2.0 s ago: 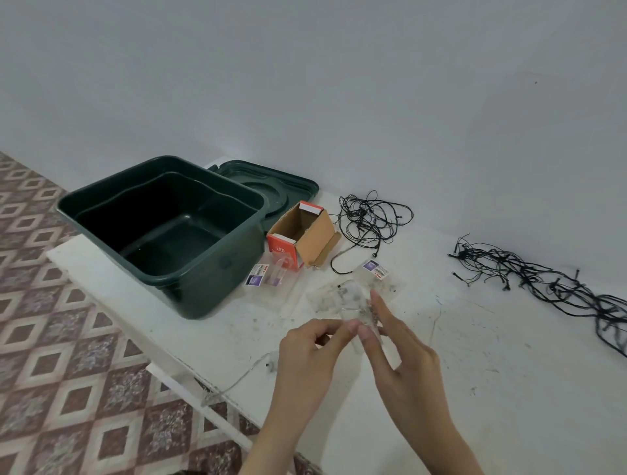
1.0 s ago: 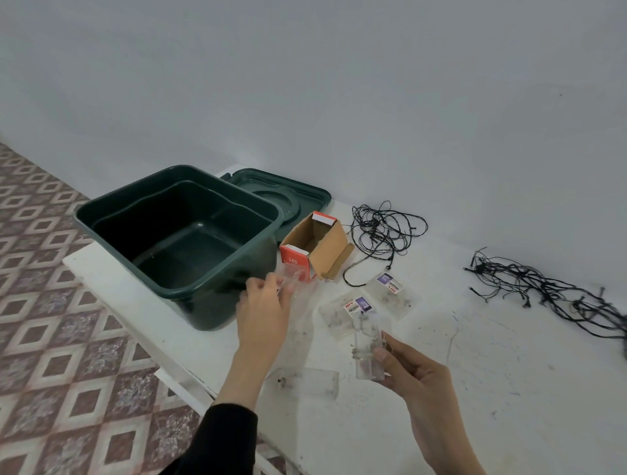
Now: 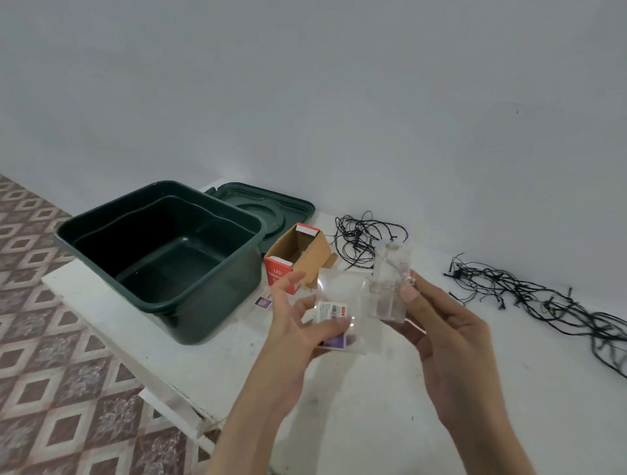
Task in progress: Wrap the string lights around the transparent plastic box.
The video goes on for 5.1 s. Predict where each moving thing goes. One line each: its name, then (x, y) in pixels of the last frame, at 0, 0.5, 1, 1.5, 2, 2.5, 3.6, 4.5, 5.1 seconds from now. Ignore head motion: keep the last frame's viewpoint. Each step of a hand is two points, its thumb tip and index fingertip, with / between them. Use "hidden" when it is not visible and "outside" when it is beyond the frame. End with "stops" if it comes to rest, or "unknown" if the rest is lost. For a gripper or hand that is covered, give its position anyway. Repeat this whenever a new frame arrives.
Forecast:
clear battery box with string lights: (391, 281) (416, 286) (414, 298) (397, 310) (384, 310) (374, 309) (371, 309) (368, 308) (360, 302)
clear plastic bag with purple label: (340, 311) (360, 310) (385, 316) (387, 317) (375, 321) (382, 323) (383, 326) (383, 321) (370, 317)
left hand: (353, 327)/(318, 268) (363, 322)/(346, 255) (386, 284)/(363, 255) (380, 287)/(367, 257) (367, 290)/(358, 271) (385, 300)/(377, 269) (419, 311)/(378, 279) (411, 314)/(369, 273) (400, 304)/(357, 262)
right hand: (412, 296)/(393, 272) (430, 304)/(436, 269) (430, 334)/(443, 284) (414, 333)/(394, 303) (411, 334)/(424, 286) (405, 333)/(384, 311) (417, 329)/(393, 306) (429, 330)/(420, 322) (405, 352)/(406, 287)

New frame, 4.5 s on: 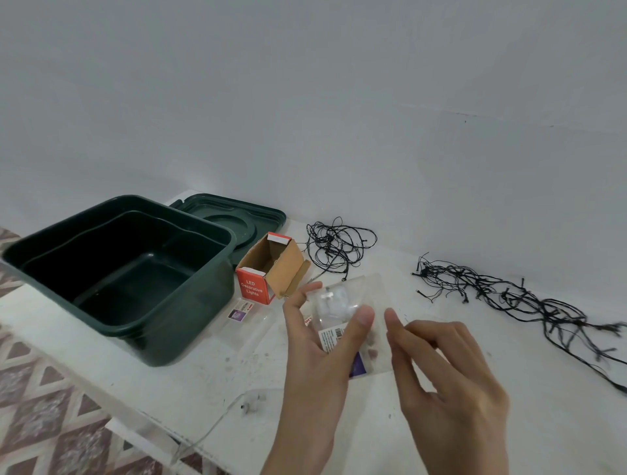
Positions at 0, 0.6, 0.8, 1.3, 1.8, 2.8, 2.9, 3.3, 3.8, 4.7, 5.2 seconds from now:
clear battery box with string lights: (337, 313) (329, 308) (339, 305) (347, 342) (342, 349) (340, 332) (337, 334) stops
clear plastic bag with purple label: (351, 325) (339, 322) (350, 320) (363, 346) (360, 352) (350, 340) (348, 341) (353, 344) stops
clear battery box with string lights: (262, 403) (262, 403) (262, 403) (262, 403) (262, 403) (262, 403) (262, 403) (262, 403) (232, 422) (406, 284) (412, 290)
left hand: (377, 316)/(337, 279) (366, 307)/(325, 269) (358, 309)/(332, 267) (367, 380)/(359, 309) (359, 380)/(352, 314) (304, 322)/(312, 303) (293, 325)/(305, 314) (247, 351)/(254, 335) (235, 409)/(238, 393) (338, 306)/(350, 286) (375, 319)/(393, 326)
right hand: (396, 330)/(387, 323) (373, 353)/(371, 290) (331, 371)/(377, 276) (383, 389)/(368, 294) (381, 389)/(366, 296) (354, 366)/(354, 339) (350, 367)/(354, 336) (276, 409)/(284, 380) (269, 403)/(275, 390) (424, 288)/(422, 289) (414, 296)/(432, 288)

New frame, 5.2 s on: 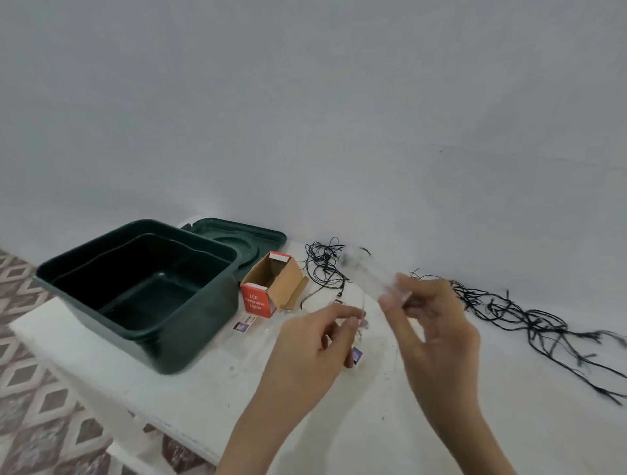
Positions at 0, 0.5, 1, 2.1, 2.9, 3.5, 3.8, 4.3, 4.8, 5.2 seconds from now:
clear battery box with string lights: (370, 275) (369, 372) (368, 308) (360, 343) (345, 345) (358, 308) (368, 329) (345, 320) (377, 281) (337, 337)
left hand: (358, 314)/(372, 319) (384, 345)/(376, 332) (360, 323)/(374, 330) (362, 316)/(361, 317) (331, 348)/(352, 348) (343, 349)/(356, 348) (353, 324)/(356, 329) (319, 330)/(334, 342) (339, 340)/(354, 334) (342, 297)/(343, 304)
right hand: (388, 293)/(401, 285) (392, 355)/(373, 337) (402, 338)/(383, 317) (369, 348)/(350, 328) (367, 361)/(356, 341) (369, 320)/(379, 310) (356, 336)/(359, 321) (367, 333)/(368, 310) (383, 294)/(396, 288) (349, 345)/(347, 324)

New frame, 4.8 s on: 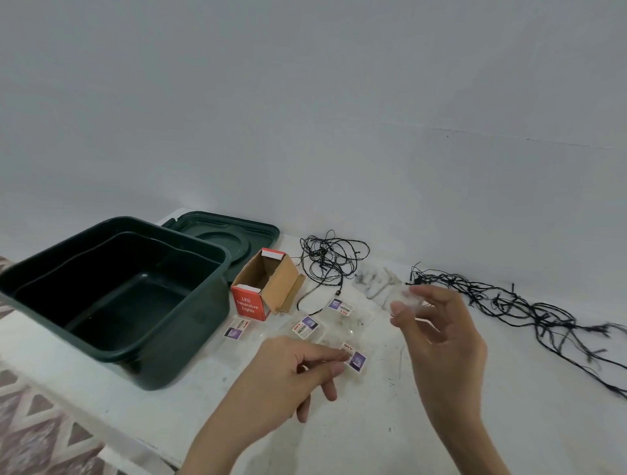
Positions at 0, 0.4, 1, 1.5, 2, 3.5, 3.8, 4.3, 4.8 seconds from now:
clear battery box with string lights: (387, 290) (342, 356) (383, 294) (370, 342) (378, 309) (391, 293) (390, 304) (344, 385) (380, 301)
left hand: (344, 358)/(361, 351) (348, 312)/(349, 318) (345, 345)/(359, 348) (361, 326)/(364, 342) (343, 326)/(358, 334) (345, 345)/(363, 351) (362, 349)/(373, 358) (332, 323)/(342, 342) (352, 348)/(368, 355)
right hand: (393, 304)/(409, 298) (356, 363)/(353, 339) (401, 310)/(415, 297) (372, 348)/(371, 332) (411, 340)/(413, 314) (395, 310)/(421, 307) (394, 323)/(405, 325) (373, 410)/(377, 373) (390, 323)/(415, 317)

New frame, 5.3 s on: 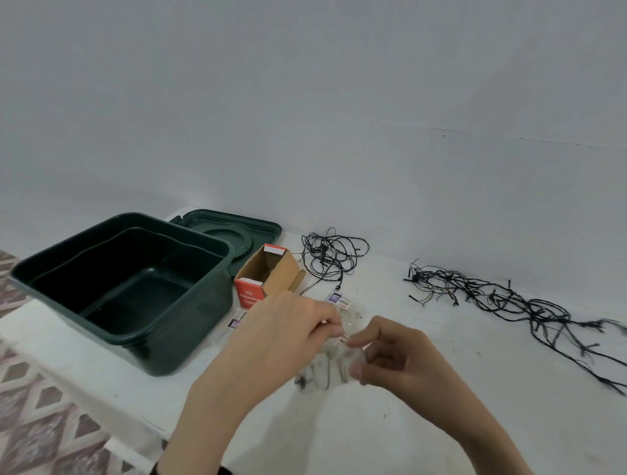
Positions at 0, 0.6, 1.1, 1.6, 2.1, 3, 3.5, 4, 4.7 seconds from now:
clear battery box with string lights: (329, 367) (373, 295) (395, 286) (354, 370) (404, 282) (348, 369) (384, 296) (366, 354) (341, 328)
left hand: (351, 317)/(346, 322) (352, 326)/(367, 330) (362, 319)/(367, 319) (346, 309)/(351, 320) (357, 331)/(369, 340) (365, 329)/(367, 332) (365, 339)/(375, 344) (365, 338)/(357, 354) (339, 338)/(348, 336)
right hand: (350, 373)/(350, 354) (402, 325)/(405, 302) (407, 304)/(407, 303) (382, 395)/(392, 359) (416, 303)/(438, 298) (372, 398)/(383, 363) (405, 323)/(413, 315) (370, 360)/(377, 354) (364, 360)/(365, 339)

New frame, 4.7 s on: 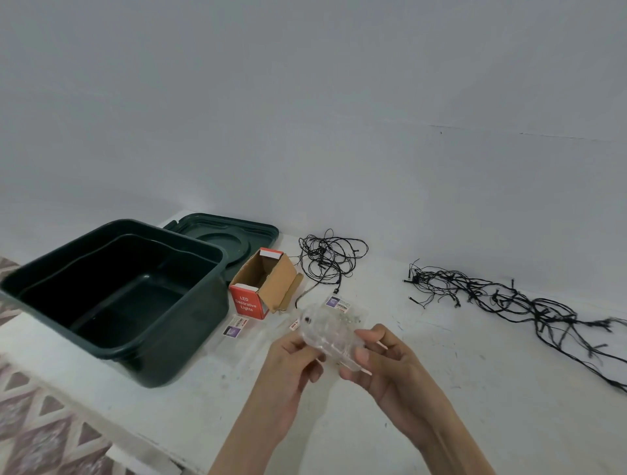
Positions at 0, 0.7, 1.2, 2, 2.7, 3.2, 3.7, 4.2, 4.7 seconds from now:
clear battery box with string lights: (335, 338) (295, 357) (302, 353) (294, 317) (303, 336) (307, 333) (293, 335) (288, 335) (292, 326)
clear plastic bag with purple label: (231, 338) (231, 338) (239, 331) (248, 321) (275, 343) (284, 340) (279, 336) (283, 333) (289, 324)
left hand: (334, 347)/(343, 346) (296, 366)/(298, 378) (249, 337)/(239, 321) (271, 328)/(255, 299) (270, 317)/(272, 286) (274, 311)/(280, 282) (271, 309)/(279, 281) (282, 299)/(289, 283) (286, 297)/(287, 281)
right hand: (357, 375)/(360, 349) (300, 365)/(285, 362) (301, 358)/(298, 359) (294, 332)/(287, 318) (310, 346)/(300, 352) (331, 333)/(318, 335) (328, 338)/(317, 312) (320, 343)/(304, 311) (332, 328)/(327, 306)

